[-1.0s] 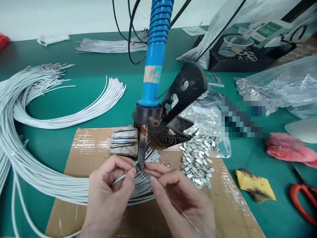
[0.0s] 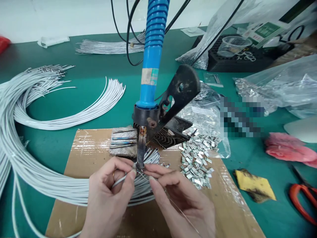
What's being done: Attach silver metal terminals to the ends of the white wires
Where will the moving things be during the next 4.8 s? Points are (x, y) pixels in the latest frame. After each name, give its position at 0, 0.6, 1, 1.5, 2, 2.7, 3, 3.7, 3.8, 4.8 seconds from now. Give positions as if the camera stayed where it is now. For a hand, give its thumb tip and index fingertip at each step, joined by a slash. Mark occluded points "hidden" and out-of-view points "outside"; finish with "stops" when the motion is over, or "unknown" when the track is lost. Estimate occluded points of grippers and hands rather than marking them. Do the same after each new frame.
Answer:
thin solder wire: (181, 212) (179, 211) (179, 212) (178, 212) (177, 212) (177, 213) (177, 213) (176, 213) stops

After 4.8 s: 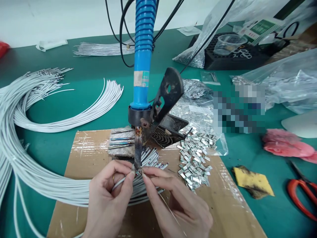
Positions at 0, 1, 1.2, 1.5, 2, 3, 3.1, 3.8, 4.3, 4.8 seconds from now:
white wire: (117, 184) outside hidden hidden hidden hidden hidden hidden hidden hidden
white wire: hidden hidden (126, 203) (86, 209) (80, 224) (72, 229) (72, 231) (75, 230) (77, 231) (78, 224)
thin solder wire: (171, 211) (244, 209) (242, 216) (234, 218) (194, 237) outside outside (182, 237) outside outside
silver metal terminal: (139, 173) outside hidden hidden hidden hidden hidden hidden hidden hidden
left hand: (131, 171)/(132, 179) outside (127, 226)/(136, 215) (113, 213)/(122, 209) (134, 236)/(136, 220) (140, 216)/(137, 227) (142, 216)/(138, 227) (150, 226)/(138, 229) (157, 232)/outside (148, 220)/(139, 236)
right hand: (147, 177)/(145, 187) (263, 203)/(223, 196) (252, 204)/(216, 202) (242, 208)/(208, 208) (158, 215)/(163, 235) (147, 216)/(139, 215) (148, 217)/(141, 218) (148, 221)/(146, 226) (150, 230)/outside (148, 218)/(145, 231)

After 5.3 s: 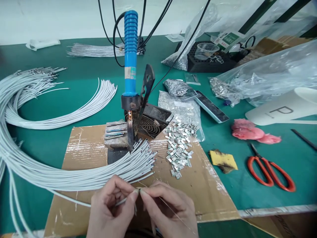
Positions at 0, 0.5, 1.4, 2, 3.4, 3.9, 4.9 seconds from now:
white wire: (78, 202) (77, 201) (76, 202) (76, 203) (75, 203) (70, 205) (71, 205)
thin solder wire: (167, 205) (167, 202) (168, 198) (169, 208) (167, 207) (220, 207) (171, 192)
silver metal terminal: hidden hidden hidden hidden hidden (181, 169) (143, 182)
left hand: (143, 189)/(133, 198) (141, 186)/(132, 195) (139, 185)/(131, 193) (140, 186)/(129, 196) (140, 190)/(129, 198) (133, 184)/(125, 192) (136, 186)/(129, 191)
right hand: (141, 192)/(138, 204) (142, 193)/(135, 194) (145, 184)/(143, 190) (140, 193)/(137, 196) (140, 193)/(137, 196) (178, 172)/(177, 173) (141, 179)/(141, 179)

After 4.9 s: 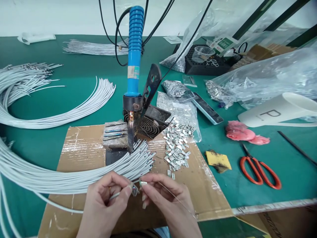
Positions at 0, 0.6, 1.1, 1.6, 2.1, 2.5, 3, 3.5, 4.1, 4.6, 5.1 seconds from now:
white wire: (68, 210) (72, 209) (72, 209) (73, 209) (75, 207) (75, 205) (74, 203) (74, 202) (73, 202) (74, 195) (74, 190)
thin solder wire: (171, 194) (169, 199) (171, 201) (171, 200) (169, 198) (163, 193) (155, 197) (155, 195) (156, 190) (158, 183) (160, 180)
silver metal terminal: (143, 184) (136, 187) (137, 189) (137, 189) (138, 182) (135, 174) (132, 167) (132, 167) (131, 164) (131, 157) (131, 155)
left hand: (136, 188)/(129, 193) (135, 191)/(130, 199) (135, 192)/(129, 200) (136, 191)/(130, 199) (136, 184)/(132, 190) (132, 175)/(127, 182) (126, 169)/(126, 178) (124, 170)/(127, 180) (124, 165)/(124, 173) (124, 158)/(125, 165) (125, 155)/(126, 160)
right hand: (141, 181)/(141, 181) (138, 183)/(138, 190) (138, 185)/(137, 193) (138, 185)/(137, 191) (149, 177)/(140, 177) (154, 176)/(152, 189) (144, 177)/(145, 192) (144, 176)/(145, 189) (143, 170)/(144, 182) (143, 163)/(144, 175) (144, 160)/(145, 173)

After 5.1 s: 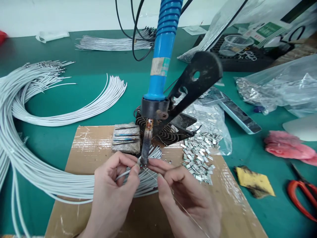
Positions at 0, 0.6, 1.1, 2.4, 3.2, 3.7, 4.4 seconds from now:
thin solder wire: (181, 205) (181, 206) (181, 207) (183, 210) (182, 212) stops
right hand: (158, 174)/(160, 191) (158, 174)/(161, 191) (158, 174)/(159, 189) (154, 176)/(156, 188) stops

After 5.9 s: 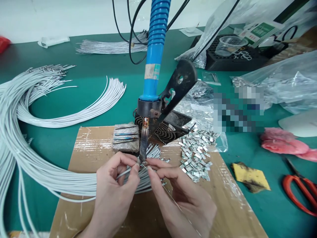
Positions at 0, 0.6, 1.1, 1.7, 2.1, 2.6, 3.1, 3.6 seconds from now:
white wire: (81, 200) (80, 200) (81, 203) (84, 211) (75, 213) stops
white wire: hidden hidden hidden hidden (145, 190) (131, 204) (126, 211) (137, 234)
thin solder wire: (175, 204) (174, 203) (174, 202) (194, 199) (244, 207) (228, 217) (182, 226) (186, 235)
silver metal terminal: (143, 165) (142, 165) (142, 165) (152, 182) hidden hidden hidden hidden
left hand: (139, 164)/(138, 171) (137, 165)/(138, 170) (138, 166)/(138, 172) (143, 180)/(143, 191) (131, 210)/(139, 199) (118, 199)/(124, 203) (126, 205)/(127, 200) (155, 233)/(154, 226)
right hand: (151, 172)/(152, 180) (149, 170)/(150, 176) (149, 171)/(150, 179) (174, 167)/(173, 174) (265, 192)/(214, 188) (203, 193)/(188, 197) (148, 210)/(149, 220) (149, 226)/(152, 231)

